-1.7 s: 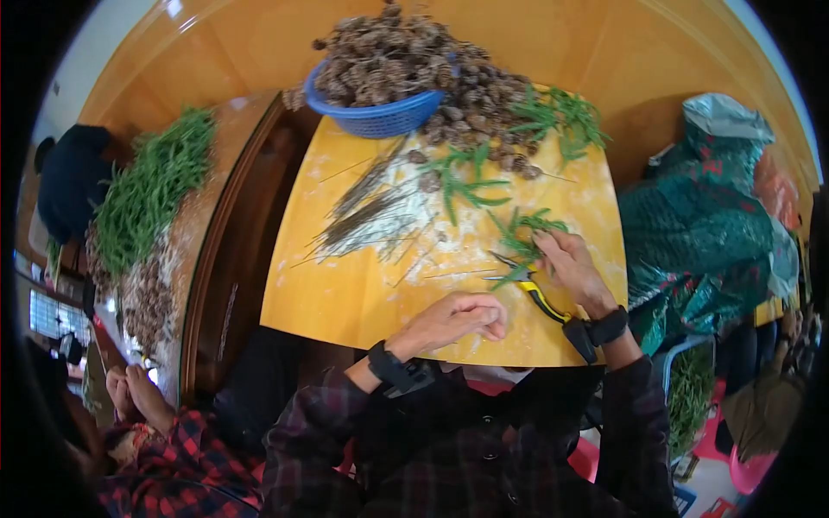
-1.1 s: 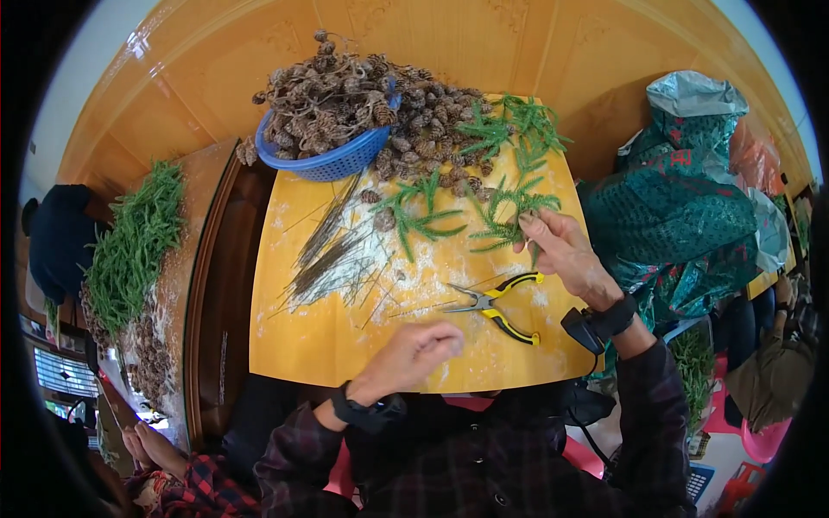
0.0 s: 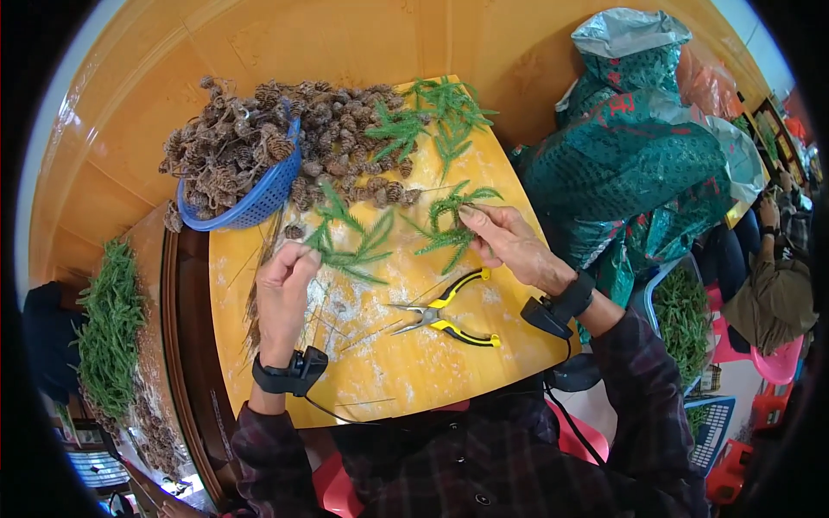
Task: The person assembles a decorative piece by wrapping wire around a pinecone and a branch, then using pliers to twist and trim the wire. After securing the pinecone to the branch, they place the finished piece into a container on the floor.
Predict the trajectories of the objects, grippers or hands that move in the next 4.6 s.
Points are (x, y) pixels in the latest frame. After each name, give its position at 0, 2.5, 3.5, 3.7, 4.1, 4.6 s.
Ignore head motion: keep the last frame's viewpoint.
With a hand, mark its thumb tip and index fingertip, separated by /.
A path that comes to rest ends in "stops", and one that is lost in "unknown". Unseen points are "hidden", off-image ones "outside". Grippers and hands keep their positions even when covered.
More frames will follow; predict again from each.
green forked fir branch: (346, 246) (380, 291) (376, 313) (366, 305) (372, 312) (383, 322)
left hand: (309, 255)/(314, 268) (341, 290)/(344, 286) (362, 299)/(381, 287) (312, 288)/(333, 283) (313, 288)/(322, 274) (372, 311)/(369, 295)
right hand: (461, 210)/(457, 233) (387, 259)/(380, 266) (390, 293)/(371, 282) (393, 284)/(383, 277) (386, 288)/(384, 289) (385, 296)/(388, 300)

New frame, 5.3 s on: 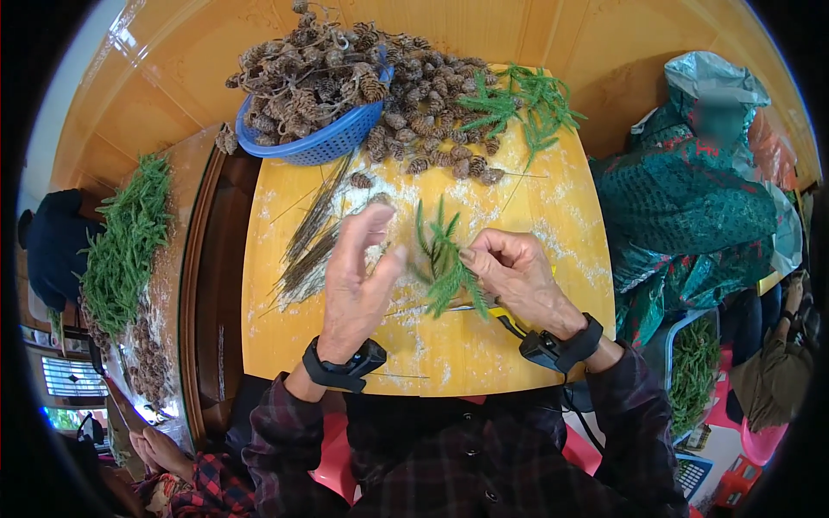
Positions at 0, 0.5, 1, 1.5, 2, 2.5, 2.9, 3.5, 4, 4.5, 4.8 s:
green forked fir branch: (444, 263) (429, 239) (441, 264) (451, 267) (445, 253) (452, 261) (455, 291) (453, 312) stops
small brown pinecone: (360, 180) (360, 180) (360, 180) (360, 180) (360, 180) (360, 180) (360, 180) (360, 180) (360, 180) (393, 200) (418, 215)
thin brown wire: hidden (456, 252) (465, 254) (474, 257) (484, 259) hidden hidden hidden hidden hidden hidden
left hand: (401, 250)/(400, 224) (409, 262)/(418, 236) (416, 272)/(436, 254) (429, 278)/(441, 269) (424, 260)/(437, 250) (420, 278)/(425, 247) (435, 267)/(436, 263) (371, 261)/(372, 255) (357, 199)/(362, 184) (363, 194)/(364, 184) (406, 241)/(418, 227)
right hand: (461, 256)/(467, 272) (492, 236)/(471, 246) (471, 252)/(456, 241) (474, 245)/(466, 248) (496, 237)/(496, 233) (471, 248)/(464, 262) (467, 254)/(456, 271) (466, 271)/(467, 267) (490, 231)/(480, 240) (495, 226)/(482, 240) (484, 231)/(471, 235)

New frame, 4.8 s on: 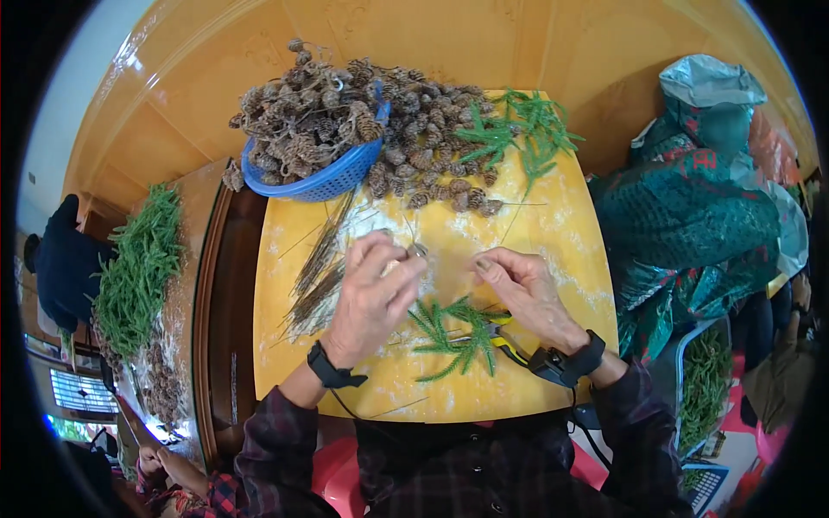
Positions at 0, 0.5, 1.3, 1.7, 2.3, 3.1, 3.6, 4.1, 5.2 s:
green forked fir branch: (459, 334) (459, 334) (459, 334) (459, 334) (438, 307) (436, 313) (435, 312) (446, 350) (460, 320)
small brown pinecone: (417, 253) (475, 319) (454, 334) (490, 326) (507, 318) (490, 348) (490, 351) (492, 360) (483, 354)
thin brown wire: hidden (461, 292) (451, 313) (464, 298) (497, 283) (478, 318) (478, 319) hidden (474, 334)
left hand: (408, 276)/(417, 264) (445, 306)/(450, 294) (444, 300)/(441, 318) (450, 311)/(443, 324) (426, 327)/(432, 307) (436, 313)/(450, 308) (424, 304)/(443, 311) (446, 331)/(448, 326) (444, 328)/(446, 312)
right hand: (482, 264)/(471, 268) (472, 289)/(468, 301) (460, 326)/(465, 317) (478, 299)/(485, 306) (510, 289)/(500, 301) (486, 324)/(479, 330) (488, 325)/(479, 328) (479, 342)/(477, 346) (488, 330)/(489, 326)

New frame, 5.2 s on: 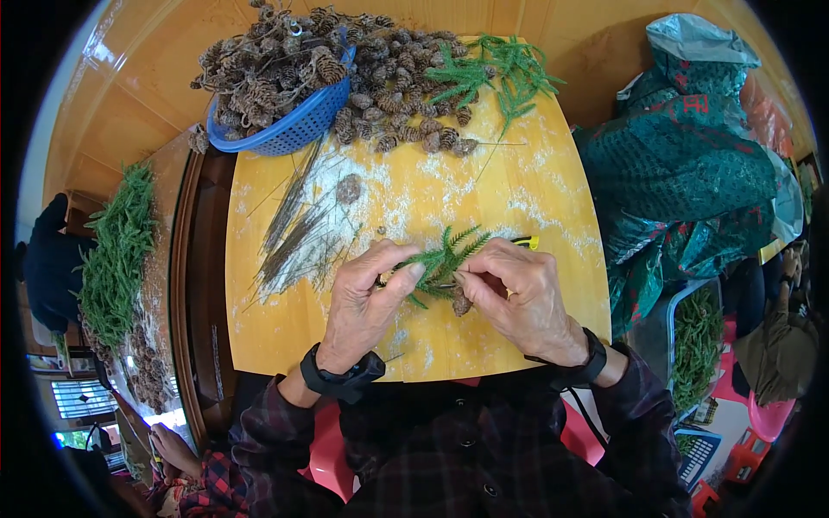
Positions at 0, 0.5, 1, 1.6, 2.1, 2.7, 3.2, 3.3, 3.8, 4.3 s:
green forked fir branch: (435, 265) (432, 271) (429, 272) (439, 278) (440, 301) (445, 308) (435, 292) (434, 292) (454, 314) (452, 308)
small brown pinecone: (461, 302) (462, 307) (461, 306) (459, 309) (458, 312) (462, 322) (457, 302) (456, 300) (455, 325) (445, 316)
left hand: (418, 274)/(420, 257) (406, 263)/(415, 254) (410, 267)/(415, 253) (424, 278)/(434, 281) (432, 304)/(440, 292) (435, 318)/(449, 302) (447, 295)/(449, 287) (445, 295)/(448, 288) (450, 320)/(459, 308) (447, 304)/(449, 302)
right hand: (466, 275)/(468, 270) (465, 280)/(469, 277) (465, 279)/(467, 276) (470, 280)/(470, 275) (460, 289)/(456, 282) (455, 292)/(458, 296) (455, 271)/(457, 272) (454, 272)/(456, 268) (450, 293)/(458, 286) (451, 277)/(453, 277)

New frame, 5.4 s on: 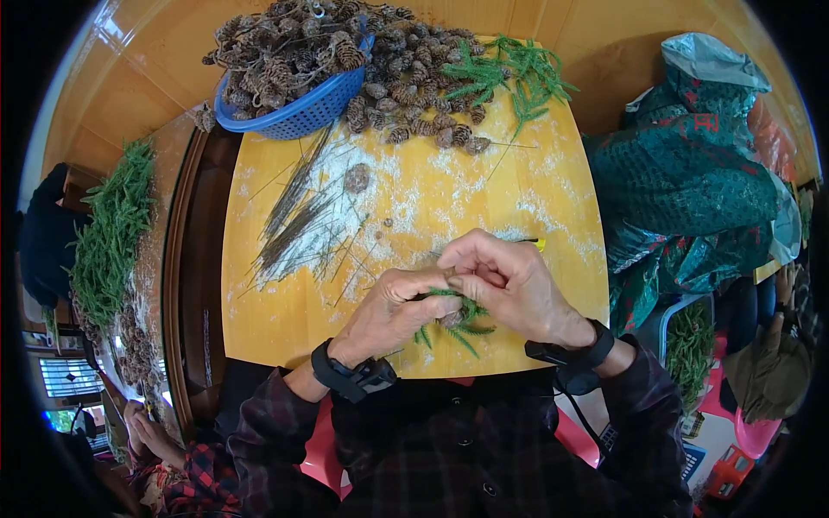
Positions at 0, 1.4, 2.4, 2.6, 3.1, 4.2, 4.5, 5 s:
green forked fir branch: (456, 317) (463, 348) (465, 362) (464, 363) (446, 309) (446, 280) (446, 283) (448, 296)
small brown pinecone: (452, 317) (446, 348) (447, 364) (447, 368) (433, 320) (433, 302) (434, 301) (438, 307)
yellow and black pliers: (534, 243) (534, 243) (534, 243) (534, 243) (487, 279) (503, 323) (501, 314) (502, 305)
left hand: (455, 307)/(462, 303) (455, 332)/(459, 330) (453, 337)/(464, 337) (452, 344)/(465, 343) (436, 304)/(439, 310) (431, 290)/(437, 286) (433, 294)/(437, 289) (439, 295)/(441, 297)
right hand: (460, 290)/(448, 273) (478, 313)/(472, 293) (473, 328)/(472, 304) (476, 338)/(480, 313) (483, 281)/(478, 252) (511, 347)/(495, 332) (508, 338)/(490, 327) (504, 328)/(513, 302)

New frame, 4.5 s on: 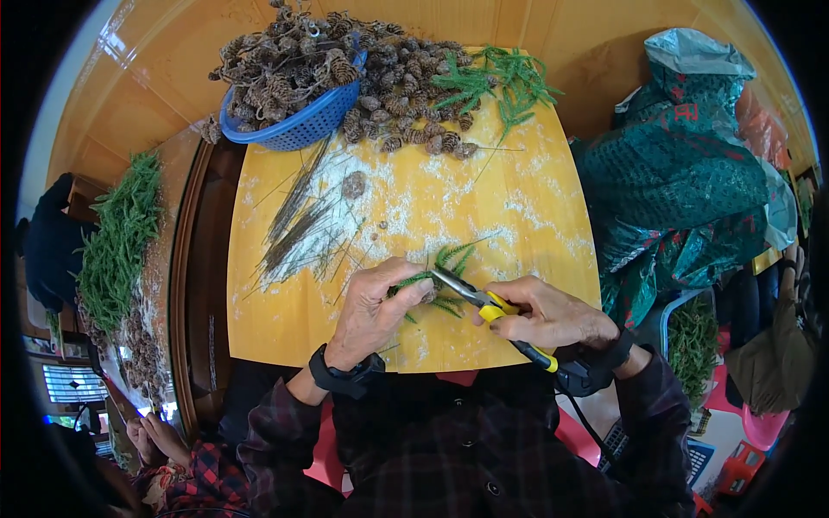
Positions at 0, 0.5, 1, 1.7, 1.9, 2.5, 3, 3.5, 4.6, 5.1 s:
green forked fir branch: (437, 278) (439, 290) (441, 286) (442, 293) (442, 293) (440, 292) (440, 291) (440, 299) (440, 280) (447, 265)
yellow and black pliers: (492, 308) (493, 299) (495, 287) (493, 282) (493, 283) (497, 302) (500, 301) (494, 308) (498, 254) (497, 299)
left hand: (424, 288)/(428, 284) (430, 289)/(432, 291) (429, 286)/(436, 286) (431, 287)/(437, 288) (429, 286)/(437, 286) (424, 298)/(428, 274) (431, 301)/(436, 278) (434, 307)/(435, 284) (419, 273)/(426, 278) (418, 270)/(422, 265)
right hand: (498, 330)/(482, 321) (494, 320)/(502, 296) (499, 301)/(515, 282) (493, 301)/(513, 279) (494, 302)/(514, 280) (500, 319)/(511, 292) (502, 323)/(506, 301) (497, 331)/(506, 308) (498, 271)/(507, 254) (475, 270)/(481, 246)

